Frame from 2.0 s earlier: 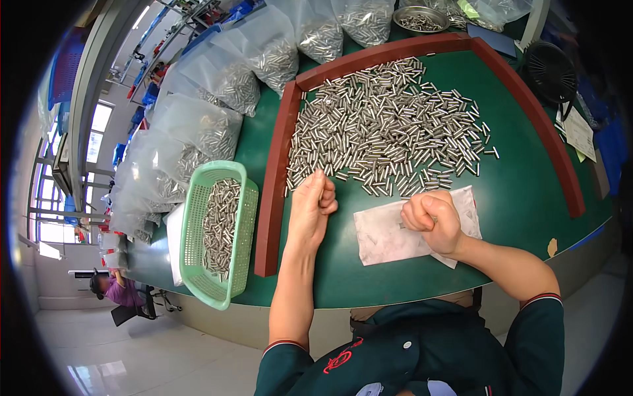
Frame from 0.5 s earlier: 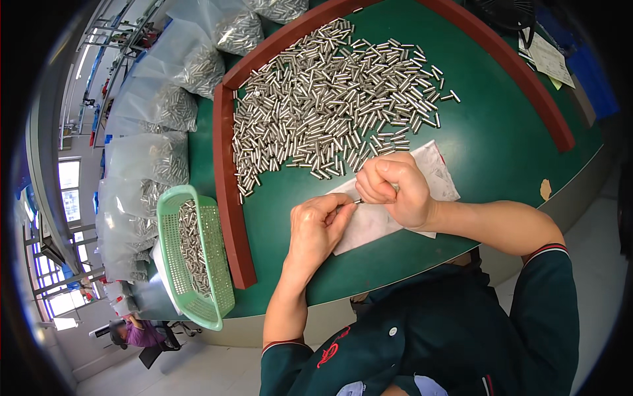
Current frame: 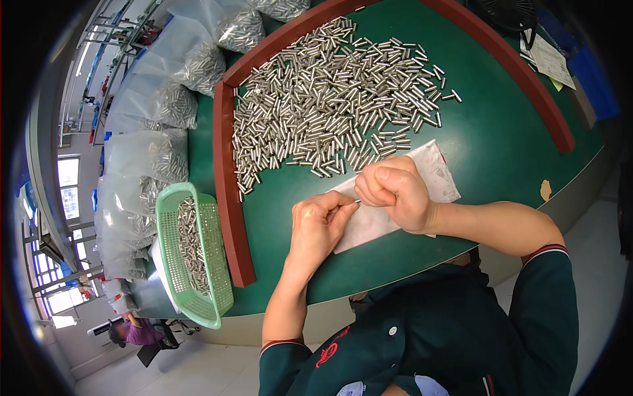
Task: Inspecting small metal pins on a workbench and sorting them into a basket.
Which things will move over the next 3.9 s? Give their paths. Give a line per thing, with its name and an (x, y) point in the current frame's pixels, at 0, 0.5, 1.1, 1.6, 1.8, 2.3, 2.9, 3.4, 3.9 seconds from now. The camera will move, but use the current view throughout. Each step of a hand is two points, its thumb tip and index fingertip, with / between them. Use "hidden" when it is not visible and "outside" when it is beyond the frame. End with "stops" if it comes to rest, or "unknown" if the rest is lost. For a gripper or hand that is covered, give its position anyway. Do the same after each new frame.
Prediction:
small steel pin: (356, 202) (337, 192) (312, 180) (315, 178) (303, 176) hidden hidden hidden hidden
handful of steel pins: hidden hidden hidden (306, 201) (304, 194) hidden hidden hidden (282, 188)
left hand: (350, 207)/(345, 205) (345, 200)/(341, 200) (304, 179)/(316, 172) (303, 174)/(321, 170) (288, 170)/(311, 173) (301, 164)/(292, 160) (285, 171)/(287, 167) (301, 172)/(304, 163) (296, 172)/(302, 176)
right hand: (373, 174)/(394, 199) (361, 190)/(368, 210) (366, 175)/(392, 194) unknown

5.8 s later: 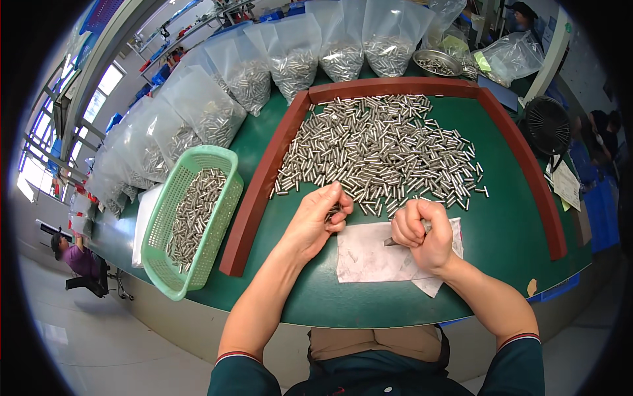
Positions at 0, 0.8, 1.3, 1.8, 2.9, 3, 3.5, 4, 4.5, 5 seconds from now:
small steel pin: hidden (354, 198) (354, 199) (352, 198) (377, 239) (377, 239) (378, 240) (378, 240) (378, 239) (361, 206)
handful of steel pins: (332, 212) (330, 206) (338, 214) (339, 216) (357, 241) (357, 241) (357, 242) (357, 243) (356, 242) (343, 225)
left hand: (339, 187)/(348, 202) (347, 203)/(344, 204) (345, 198)/(351, 195) (347, 196)/(355, 198) (371, 242)/(365, 240) (371, 242)/(365, 240) (372, 243)/(366, 240) (372, 242)/(366, 240) (372, 241)/(365, 240) (353, 200)/(365, 204)

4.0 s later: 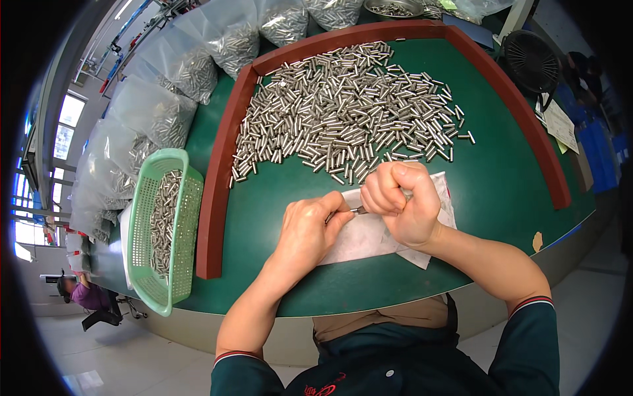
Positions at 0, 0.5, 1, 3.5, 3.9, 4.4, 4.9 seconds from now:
small steel pin: (352, 211) (352, 210) (323, 177) hidden hidden hidden hidden
small steel pin: hidden hidden hidden (306, 163) (357, 216) stops
handful of steel pins: (329, 218) (327, 217) (306, 202) hidden hidden hidden hidden
left hand: (346, 214)/(338, 213) (346, 213)/(337, 213) (311, 172)/(327, 174) (303, 169)/(311, 160) (351, 219)/(344, 214) stops
right hand: (392, 167)/(402, 203) (376, 181)/(391, 214) (384, 173)/(397, 205) unknown

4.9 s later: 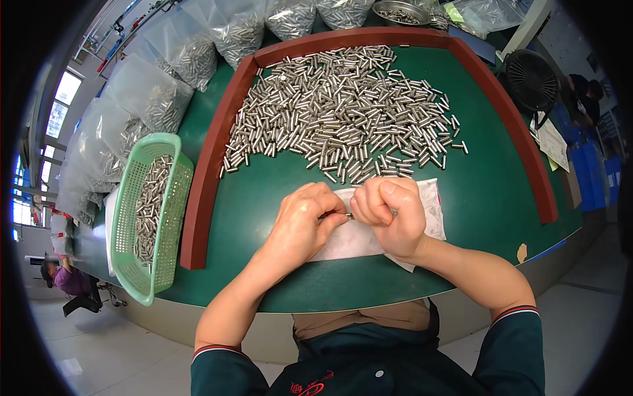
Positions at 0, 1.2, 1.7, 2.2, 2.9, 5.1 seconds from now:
small steel pin: hidden hidden (341, 216) (345, 216) (345, 218) (313, 180)
left hand: (339, 218)/(336, 212) (298, 154)/(297, 148) (335, 222)/(331, 215) (335, 222)/(332, 216) (335, 221)/(331, 215) (302, 171)/(320, 174)
right hand: (380, 185)/(389, 219) (381, 182)/(393, 214) (392, 181)/(399, 217) (389, 180)/(395, 217) (374, 192)/(386, 225) unknown

